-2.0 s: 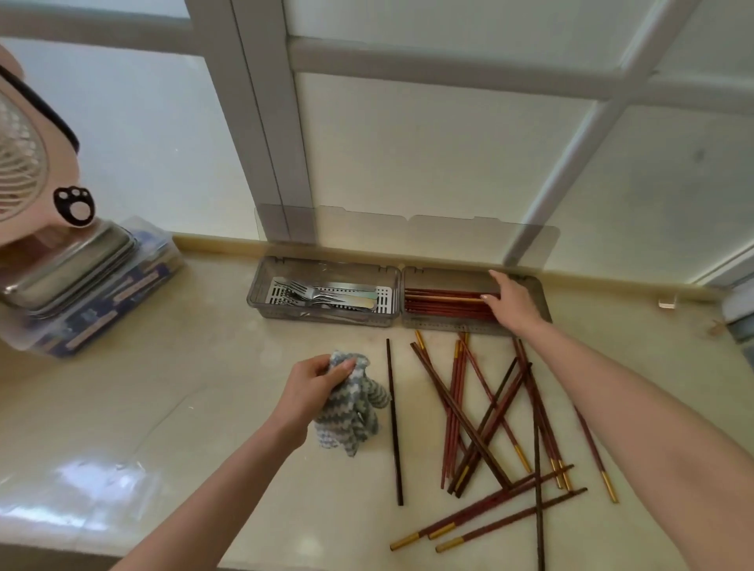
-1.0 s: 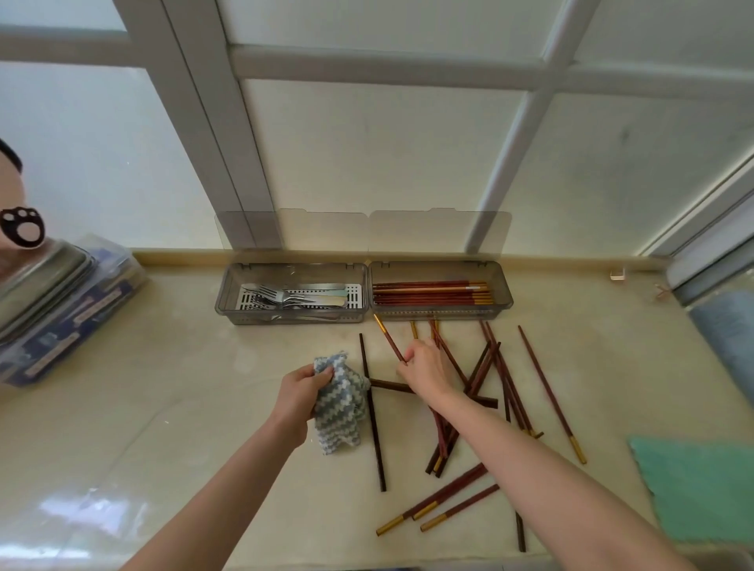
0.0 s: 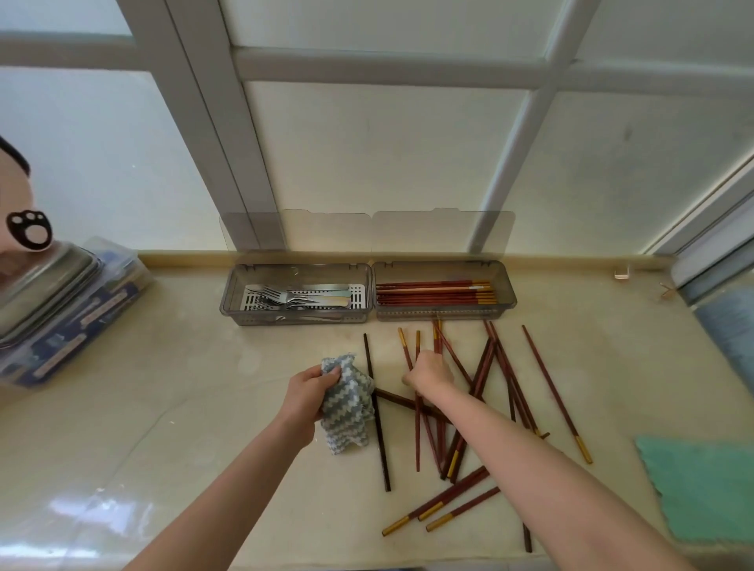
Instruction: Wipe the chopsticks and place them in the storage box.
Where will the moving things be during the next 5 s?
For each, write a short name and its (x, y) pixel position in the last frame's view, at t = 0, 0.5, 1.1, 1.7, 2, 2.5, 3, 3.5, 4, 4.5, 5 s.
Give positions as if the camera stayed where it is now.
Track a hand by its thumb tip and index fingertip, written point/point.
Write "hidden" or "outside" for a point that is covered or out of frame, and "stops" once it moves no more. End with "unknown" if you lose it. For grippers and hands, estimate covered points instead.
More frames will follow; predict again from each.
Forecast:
grey and white striped cloth: (346, 403) (355, 393) (347, 375) (369, 404) (357, 416) (365, 378) (363, 387) (367, 400) (352, 417) (344, 383) (339, 382)
pair of red gold-tipped chopsticks: (419, 396) (419, 280) (433, 295) (370, 373) (364, 394) (326, 436) (332, 448) (337, 439) (365, 386) (449, 283) (434, 282)
left hand: (342, 371)/(348, 373) (345, 363)/(364, 366) (330, 353)/(341, 344) (374, 379)/(379, 388) (374, 396)/(368, 398) (372, 346)/(373, 357) (381, 365)/(361, 370) (379, 374)/(372, 386) (369, 389)/(360, 403) (343, 358)/(346, 369) (329, 356)/(342, 357)
right hand: (409, 376)/(417, 372) (419, 270)/(420, 269) (439, 280)/(436, 273) (362, 344)/(365, 341) (396, 303)/(387, 295) (364, 332)/(358, 329) (376, 346)/(367, 340) (373, 341)/(372, 337) (419, 318)/(417, 319) (518, 279)/(522, 281) (489, 275)/(482, 262)

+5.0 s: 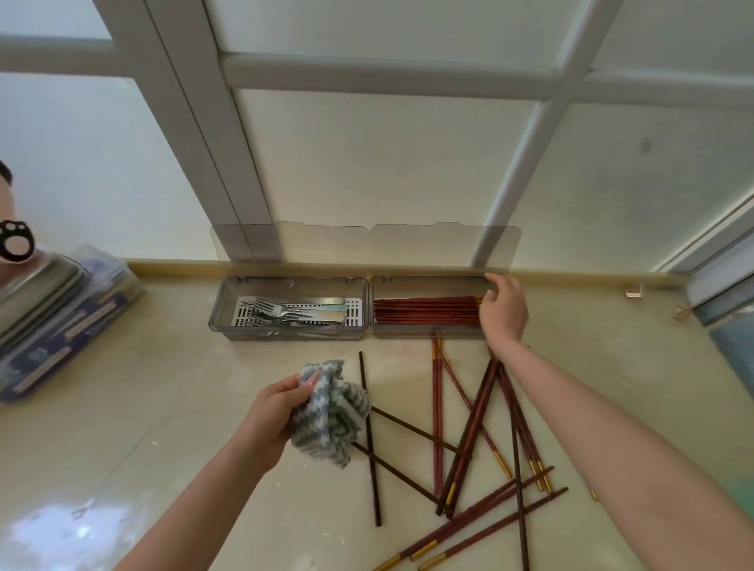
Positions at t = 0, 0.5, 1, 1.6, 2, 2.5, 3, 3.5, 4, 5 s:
grey and white striped cloth: (329, 412) (351, 416) (345, 426) (353, 409) (340, 386) (373, 420) (363, 432) (360, 449) (376, 426) (381, 413)
pair of red gold-tipped chopsticks: (437, 414) (437, 414) (440, 418) (443, 316) (448, 326) (392, 380) (390, 383) (418, 382) (374, 422) (337, 442)
pair of red gold-tipped chopsticks: (474, 413) (457, 412) (465, 454) stops
left hand: (319, 383)/(332, 384) (341, 387)/(353, 385) (329, 404)/(348, 398) (332, 358)/(372, 391) (314, 354)/(341, 355) (365, 401)/(386, 383) (367, 403)/(386, 406) (367, 433)/(391, 409) (381, 409)/(391, 413) (407, 373)/(399, 383)
right hand: (493, 294)/(486, 280) (431, 381)/(438, 384) (432, 385)/(448, 368) (452, 288)/(454, 288) (462, 287)/(466, 285) (412, 323)/(417, 324) (404, 326)/(410, 326) (437, 329)/(447, 329) (388, 372)/(394, 362) (405, 345)/(401, 349)

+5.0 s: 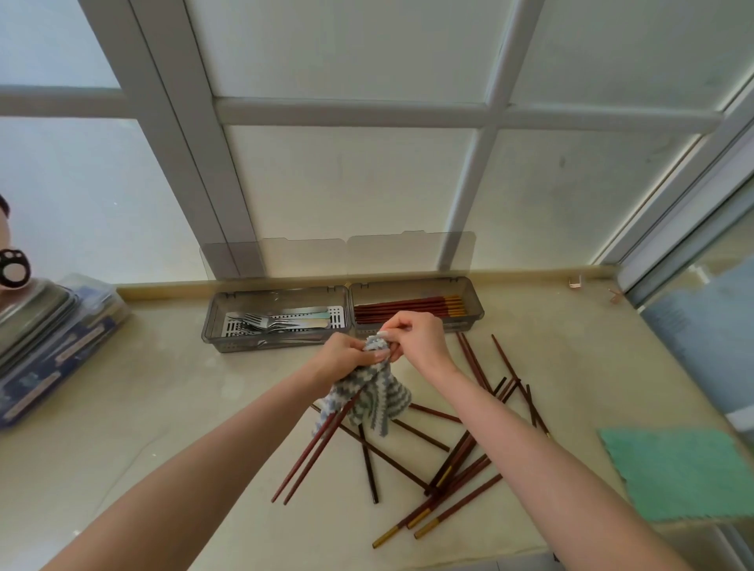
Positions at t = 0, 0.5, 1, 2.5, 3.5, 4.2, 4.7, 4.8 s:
grey and white striped cloth: (370, 391) (360, 394) (311, 389) (367, 405) (343, 374) (354, 386) (355, 416) (359, 414)
pair of red gold-tipped chopsticks: (333, 420) (360, 376) (430, 304) hidden hidden hidden hidden hidden
pair of red gold-tipped chopsticks: (485, 386) (485, 386) (485, 386) (468, 356) (350, 390) (322, 437) (334, 431) (335, 431)
left hand: (389, 354)/(383, 364) (382, 365)/(373, 377) (316, 356)/(319, 368) (358, 390)/(375, 371) (351, 353)/(358, 352) (369, 359)/(365, 372) (372, 385)/(367, 397) (372, 383)/(368, 394)
right hand: (386, 333)/(382, 336) (409, 320)/(408, 320) (492, 300)/(496, 300) (442, 345)/(442, 346) (376, 384)/(353, 380) (360, 346)/(362, 348) (389, 324)/(387, 322) (384, 334)/(381, 331)

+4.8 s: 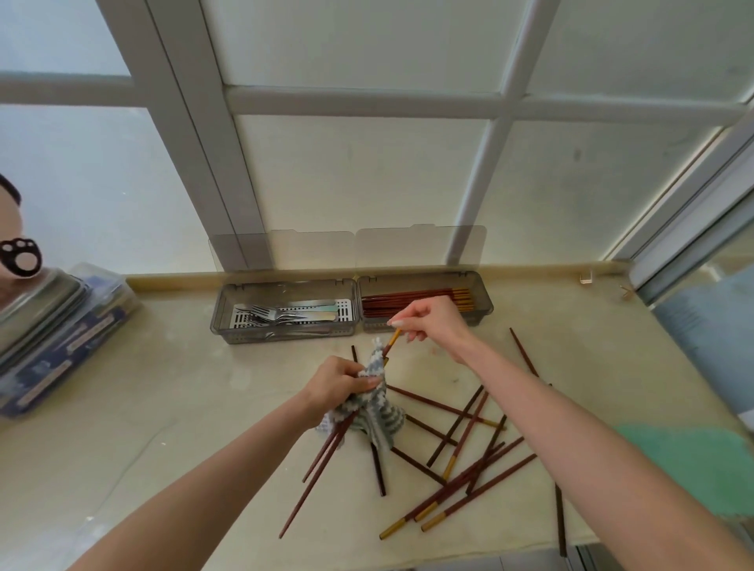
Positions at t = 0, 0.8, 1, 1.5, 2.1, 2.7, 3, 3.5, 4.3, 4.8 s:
grey and white striped cloth: (368, 407) (344, 401) (327, 386) (339, 380) (307, 385) (347, 387) (362, 392) (362, 393) (380, 396) (363, 374)
pair of red gold-tipped chopsticks: (344, 424) (381, 347) (414, 308) (418, 294) hidden hidden hidden hidden hidden hidden
pair of red gold-tipped chopsticks: (442, 405) (442, 405) (442, 405) (442, 405) (435, 400) (495, 317) (490, 430) (476, 415) (418, 375) (397, 392)
left hand: (381, 377)/(377, 388) (360, 372)/(355, 381) (335, 352)/(334, 364) (332, 347)/(337, 360) (290, 355)/(300, 353) (335, 352)/(346, 357) (353, 355)/(363, 362) (356, 358)/(366, 365) (369, 380)/(383, 363) (369, 344)/(373, 347)
right hand: (393, 327)/(390, 325) (439, 292)/(441, 293) (468, 285)/(470, 287) (471, 289)/(471, 288) (421, 399)/(417, 384) (489, 313)/(488, 311) (493, 414)/(494, 417) (480, 401)/(481, 405) (409, 362)/(401, 355) (375, 383)/(374, 395)

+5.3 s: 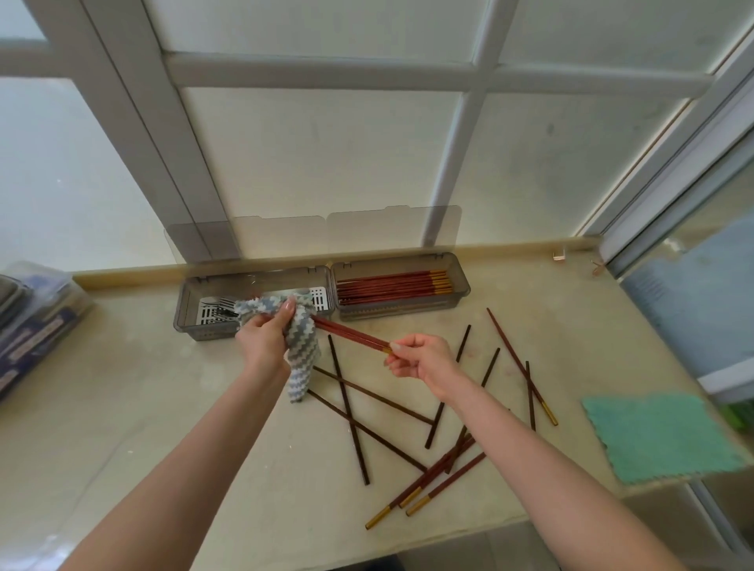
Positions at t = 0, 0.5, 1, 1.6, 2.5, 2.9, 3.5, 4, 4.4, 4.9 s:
grey and white striped cloth: (295, 337) (300, 337) (328, 334) (347, 365) (327, 394) (326, 377) (341, 357) (321, 353) (294, 337) (290, 346)
pair of red gold-tipped chopsticks: (333, 328) (334, 323) (341, 374) (321, 397) (349, 348) (292, 414) (333, 418) (348, 402) (387, 323) (403, 274)
left hand: (294, 302)/(293, 308) (286, 297)/(278, 306) (324, 303)/(328, 319) (370, 350)/(354, 351) (354, 362)/(346, 371) (348, 336)/(346, 345) (339, 331)/(338, 315) (315, 307)/(318, 306) (270, 290)/(274, 290) (264, 311)/(273, 310)
right hand: (392, 352)/(390, 350) (397, 345)/(397, 345) (407, 328)/(403, 332) (370, 321)/(365, 313) (400, 290)/(402, 286) (348, 329)/(339, 316) (347, 346)/(372, 311) (329, 361)/(334, 353) (396, 296)/(395, 297) (418, 266)/(414, 275)

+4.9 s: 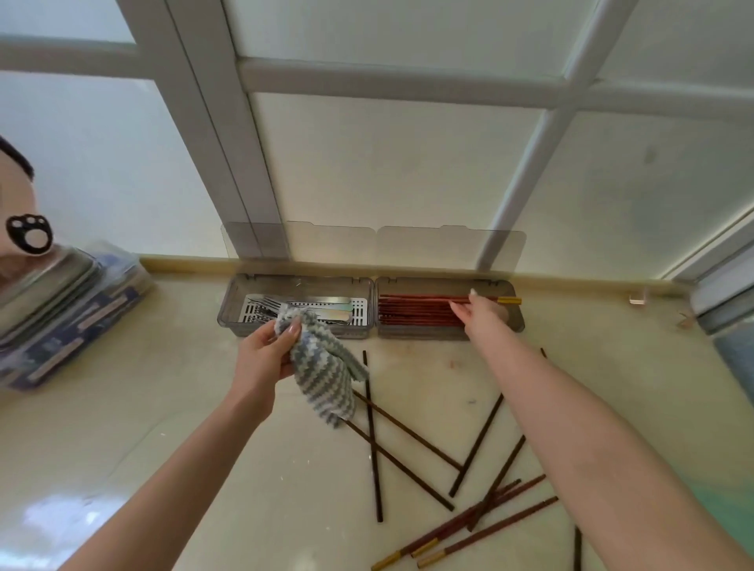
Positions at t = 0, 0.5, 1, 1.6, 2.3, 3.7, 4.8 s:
grey and white striped cloth: (320, 365) (337, 381) (363, 423) (353, 437) (381, 436) (363, 449) (351, 415)
pair of red gold-tipped chopsticks: (459, 523) (459, 523) (462, 526) (462, 516) (378, 449) (395, 396) (421, 345)
left hand: (300, 324)/(309, 325) (316, 338)/(328, 339) (337, 381)/(350, 384) (329, 397)/(344, 400) (390, 397)/(395, 398) (387, 411)/(378, 431) (373, 374)/(365, 386)
right hand: (468, 292)/(462, 301) (491, 328)/(482, 325) (435, 548)/(419, 522) (433, 520)/(426, 509) (392, 366)/(396, 359) (456, 325)/(458, 327) (505, 301)/(509, 301)

